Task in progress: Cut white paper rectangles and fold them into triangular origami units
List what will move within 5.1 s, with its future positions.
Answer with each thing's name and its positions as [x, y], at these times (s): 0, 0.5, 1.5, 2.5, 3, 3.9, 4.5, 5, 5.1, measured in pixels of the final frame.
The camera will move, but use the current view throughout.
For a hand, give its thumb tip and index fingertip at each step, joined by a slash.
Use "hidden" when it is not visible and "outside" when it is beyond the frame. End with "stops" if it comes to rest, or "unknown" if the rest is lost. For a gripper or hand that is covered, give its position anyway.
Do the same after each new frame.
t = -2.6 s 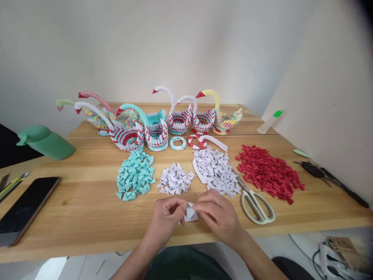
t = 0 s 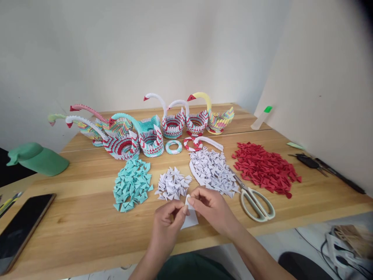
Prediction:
small white paper piece: [188, 201] [187, 202] [185, 210] [190, 205] [188, 210] [192, 211] [194, 203] [195, 209] [195, 210]
left hand: [185, 204]/[187, 215] [184, 206]/[187, 214] [186, 205]/[182, 214] [191, 202]/[187, 210] [189, 201]/[185, 212] [192, 211]/[194, 216] [190, 206]/[188, 219] [193, 215]/[194, 222] [193, 214]/[194, 223]
right hand: [188, 196]/[194, 206] [190, 198]/[193, 205] [189, 205]/[193, 216] [191, 202]/[193, 210] [197, 208]/[192, 211] [195, 206]/[198, 207] [197, 202]/[192, 198] [196, 202]/[199, 213] [196, 203]/[200, 214]

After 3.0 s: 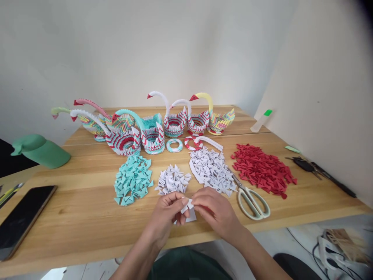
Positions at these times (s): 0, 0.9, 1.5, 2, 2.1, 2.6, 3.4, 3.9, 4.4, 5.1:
small white paper piece: [188, 205] [191, 207] [193, 200] [195, 205] [195, 206] [192, 205] [194, 207] [193, 205] [201, 201] [195, 195]
left hand: [190, 197]/[185, 207] [192, 207]/[193, 212] [190, 202]/[188, 215] [193, 210]/[193, 217] [192, 209]/[193, 218] [192, 206]/[188, 218] [190, 211]/[195, 216] [190, 204]/[188, 214] [196, 205]/[193, 214] [193, 199]/[193, 209]
right hand: [197, 204]/[192, 206] [195, 203]/[197, 204] [197, 198]/[192, 194] [196, 199]/[198, 209] [196, 199]/[199, 210] [195, 200]/[196, 210] [194, 200]/[199, 215] [197, 199]/[198, 211] [199, 201]/[203, 211] [199, 197]/[196, 203]

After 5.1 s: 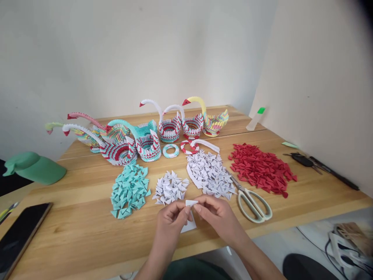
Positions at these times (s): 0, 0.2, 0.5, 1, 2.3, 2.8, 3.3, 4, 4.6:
small white paper piece: [191, 203] [191, 203] [187, 204] [188, 206] [196, 215] [189, 213] [184, 210] [188, 215] [191, 221]
left hand: [190, 207]/[190, 218] [190, 207]/[190, 218] [190, 205]/[188, 215] [191, 209]/[193, 218] [191, 214]/[191, 228] [188, 211]/[189, 211] [180, 205]/[182, 210] [186, 209]/[185, 223] [194, 226]/[197, 226]
right hand: [195, 204]/[193, 211] [196, 204]/[193, 210] [197, 211]/[187, 203] [199, 210]/[188, 202] [197, 211]/[196, 213] [193, 210]/[194, 213] [194, 214]/[188, 209] [195, 217]/[189, 218] [194, 215]/[194, 219]

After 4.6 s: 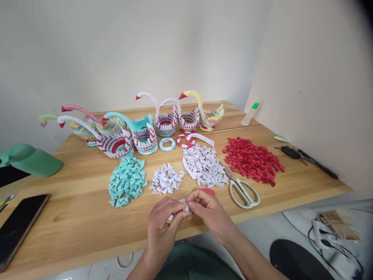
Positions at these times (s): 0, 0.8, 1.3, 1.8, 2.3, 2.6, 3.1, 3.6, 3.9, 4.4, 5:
small white paper piece: [185, 205] [184, 203] [186, 202] [185, 198] [182, 197] [183, 197] [184, 197] [185, 196] stops
left hand: [187, 209]/[191, 209] [179, 201]/[180, 203] [183, 204]/[185, 207] [183, 197]/[181, 203] [180, 199]/[182, 196] [182, 199]/[183, 209] [181, 192]/[180, 208] [181, 192]/[183, 208] [184, 197]/[182, 199] [181, 200]/[185, 201] [181, 200]/[186, 203]
right hand: [188, 200]/[188, 204] [188, 204]/[182, 194] [192, 201]/[184, 200] [190, 198]/[183, 196] [189, 197]/[180, 196] [190, 196]/[183, 197] [186, 197]/[180, 197] [186, 195]/[182, 196] [190, 196]/[185, 197] stops

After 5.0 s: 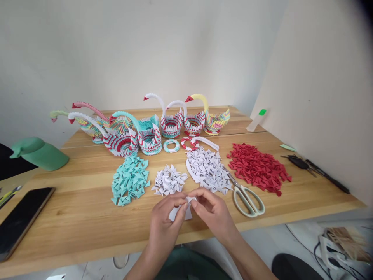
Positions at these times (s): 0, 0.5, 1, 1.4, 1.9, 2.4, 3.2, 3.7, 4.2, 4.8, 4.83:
small white paper piece: [191, 199] [191, 200] [193, 201] [194, 200] [189, 200] [192, 206] [194, 200] [196, 199] [194, 196] [185, 195] [185, 195]
left hand: [184, 203]/[189, 207] [185, 204]/[189, 209] [185, 204]/[191, 207] [187, 207]/[195, 202] [185, 200]/[190, 192] [190, 206]/[196, 198] [192, 203]/[199, 194] [190, 203]/[198, 195] [188, 201]/[192, 188] [183, 199]/[190, 194] [182, 199]/[190, 195]
right hand: [192, 200]/[188, 198] [191, 202]/[187, 198] [193, 202]/[188, 198] [197, 200]/[191, 199] [196, 200]/[192, 191] [200, 206]/[194, 211] [200, 199]/[195, 198] [199, 199]/[194, 197] [197, 193]/[196, 195] [189, 198]/[183, 186] [189, 199]/[182, 187]

